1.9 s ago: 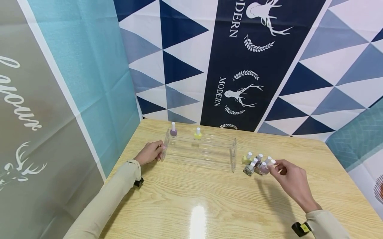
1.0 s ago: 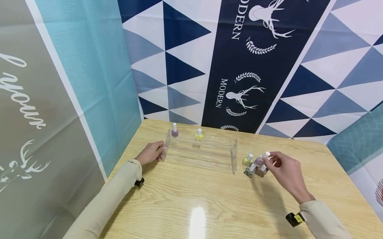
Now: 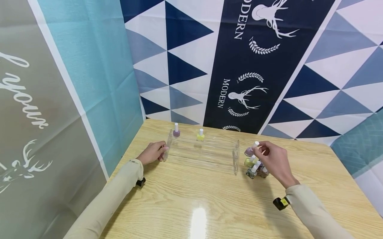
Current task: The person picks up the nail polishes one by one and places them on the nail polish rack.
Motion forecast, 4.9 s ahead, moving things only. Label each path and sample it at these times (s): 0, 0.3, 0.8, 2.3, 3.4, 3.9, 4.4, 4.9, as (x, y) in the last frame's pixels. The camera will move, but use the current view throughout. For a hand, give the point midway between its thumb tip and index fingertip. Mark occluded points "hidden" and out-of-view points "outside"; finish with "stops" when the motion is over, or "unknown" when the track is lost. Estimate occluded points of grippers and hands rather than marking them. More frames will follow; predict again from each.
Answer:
light purple nail polish bottle: (251, 150) (247, 147) (241, 142) (226, 139) stops
right hand: (261, 147) (257, 144) (251, 139) (235, 134) (234, 136) (234, 136) (238, 138) (241, 141)

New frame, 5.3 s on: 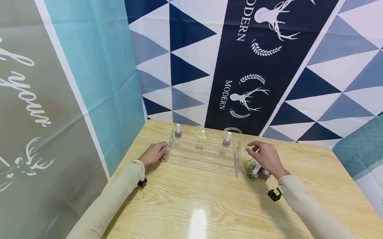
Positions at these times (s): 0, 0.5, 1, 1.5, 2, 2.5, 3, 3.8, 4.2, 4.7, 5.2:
brownish pink nail polish bottle: (265, 175) (265, 175) (265, 175) (265, 175) (265, 175) (265, 174) (264, 174) (266, 175) (266, 174) (267, 170) (265, 165)
right hand: (253, 148) (264, 156) (272, 164) (277, 170) (276, 173) (274, 176) (273, 172) (277, 173) (278, 170) (279, 167) (278, 163)

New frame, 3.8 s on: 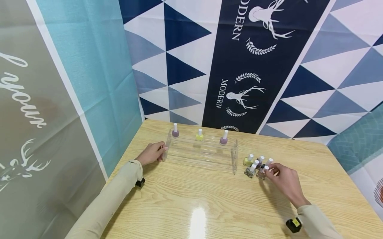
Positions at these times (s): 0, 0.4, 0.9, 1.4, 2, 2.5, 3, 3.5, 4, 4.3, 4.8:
brownish pink nail polish bottle: (263, 173) (263, 171) (263, 167) (262, 162) (254, 158) (241, 155) (227, 151) (216, 149) (207, 147) (200, 145) (190, 144)
right hand: (273, 170) (274, 167) (275, 164) (274, 160) (265, 156) (252, 153) (237, 148) (225, 146) (215, 144) (208, 142) (197, 141)

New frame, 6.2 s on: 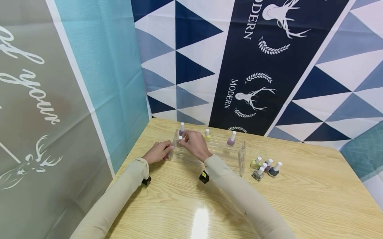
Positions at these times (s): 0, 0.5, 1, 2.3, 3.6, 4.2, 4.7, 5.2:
right hand: (187, 140) (187, 141) (187, 140) (219, 144) (259, 154) (275, 157) (288, 163) (287, 165)

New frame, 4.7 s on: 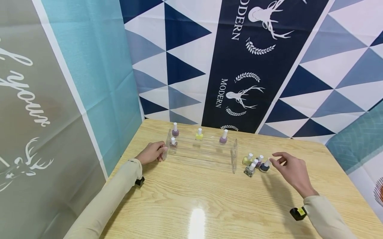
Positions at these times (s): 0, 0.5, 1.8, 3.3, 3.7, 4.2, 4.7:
dark navy nail polish bottle: (265, 167) (265, 167) (269, 166) (269, 157) (265, 157) (259, 155) (253, 154)
right hand: (277, 158) (277, 161) (280, 162) (280, 153) (277, 152) (271, 150) (264, 149)

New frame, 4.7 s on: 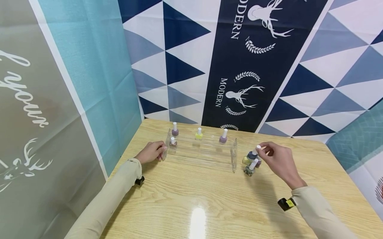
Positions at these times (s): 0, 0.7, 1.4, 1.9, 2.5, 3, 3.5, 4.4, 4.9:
dark navy nail polish bottle: (253, 153) (243, 150) (230, 147) (223, 146) (214, 144) (206, 144) (201, 143) (197, 145) (196, 145)
right hand: (264, 148) (253, 144) (241, 141) (232, 140) (223, 138) (214, 138) (208, 138) (204, 139) (204, 139)

